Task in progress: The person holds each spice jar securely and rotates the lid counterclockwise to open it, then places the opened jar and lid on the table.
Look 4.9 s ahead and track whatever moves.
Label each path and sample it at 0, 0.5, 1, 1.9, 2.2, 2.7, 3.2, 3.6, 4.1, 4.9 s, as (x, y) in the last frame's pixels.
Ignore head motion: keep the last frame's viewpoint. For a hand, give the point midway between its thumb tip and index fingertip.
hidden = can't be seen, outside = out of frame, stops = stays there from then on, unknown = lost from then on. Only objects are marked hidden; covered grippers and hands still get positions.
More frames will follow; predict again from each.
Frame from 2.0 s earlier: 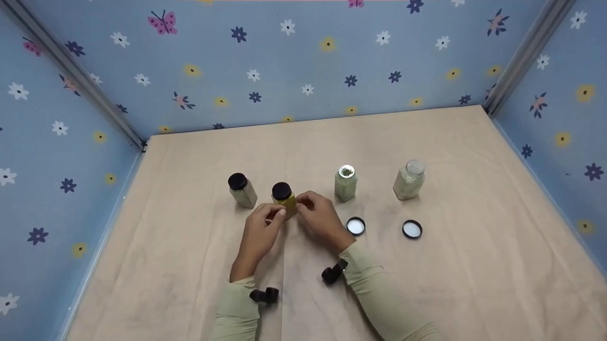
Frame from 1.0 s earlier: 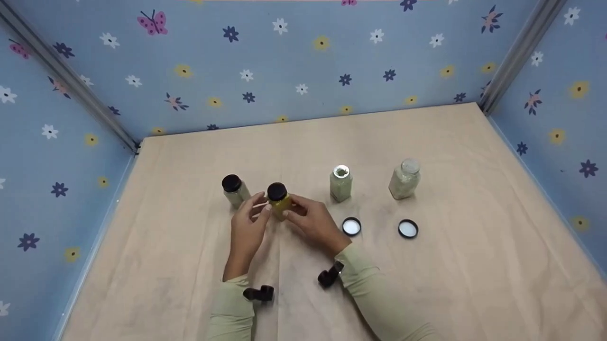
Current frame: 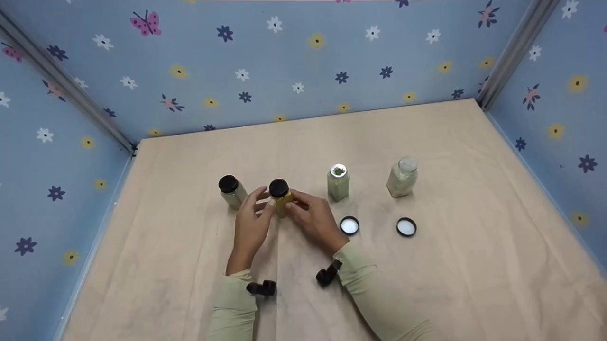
left hand: (263, 189) (266, 185) (267, 184) (271, 180) (272, 179) (275, 178) (275, 180) (276, 179) (274, 180) (272, 183)

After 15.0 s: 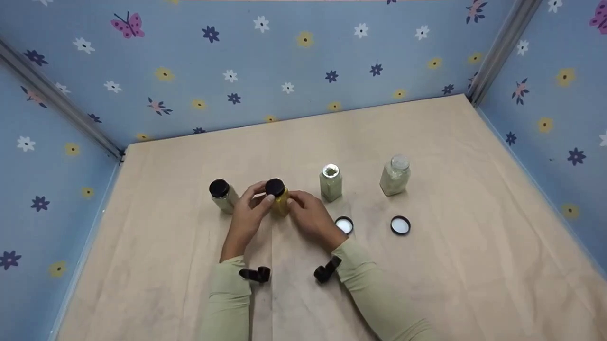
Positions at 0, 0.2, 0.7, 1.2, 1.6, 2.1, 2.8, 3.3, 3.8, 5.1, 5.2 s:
black screw lid with white lining: (274, 187) (275, 187) (274, 187) (274, 187) (275, 187) (275, 187) (274, 188) (274, 187) (272, 184) (255, 199) (256, 201)
left hand: (265, 185) (266, 184) (268, 181) (263, 185) (262, 186) (264, 183) (267, 183) (268, 182) (265, 179) (248, 194) (249, 196)

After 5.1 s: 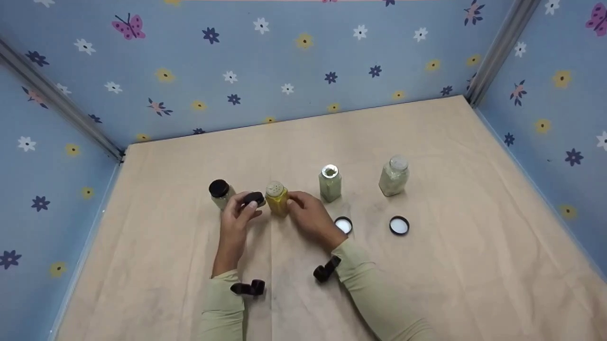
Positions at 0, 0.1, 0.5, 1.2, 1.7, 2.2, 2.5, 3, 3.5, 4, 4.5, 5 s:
black screw lid with white lining: (254, 199) (255, 202) (258, 209) (271, 219) (279, 224) (280, 229) (281, 233) stops
left hand: (248, 194) (248, 196) (253, 205) (268, 215) (278, 220) (278, 223) (278, 227) (277, 229) (265, 221) (240, 214) (225, 210) (215, 205)

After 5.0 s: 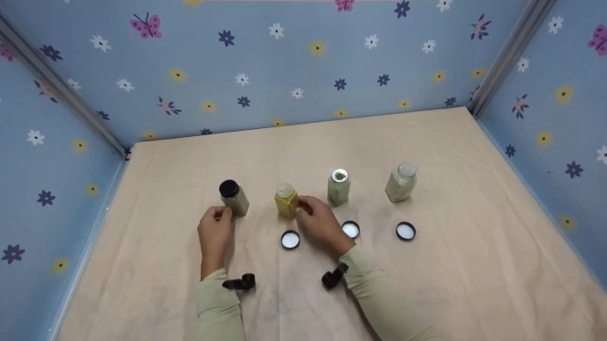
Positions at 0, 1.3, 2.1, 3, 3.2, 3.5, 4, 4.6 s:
right hand: (290, 199) (297, 200) (271, 214) (239, 200) (235, 192) (231, 182) (222, 178) (221, 179)

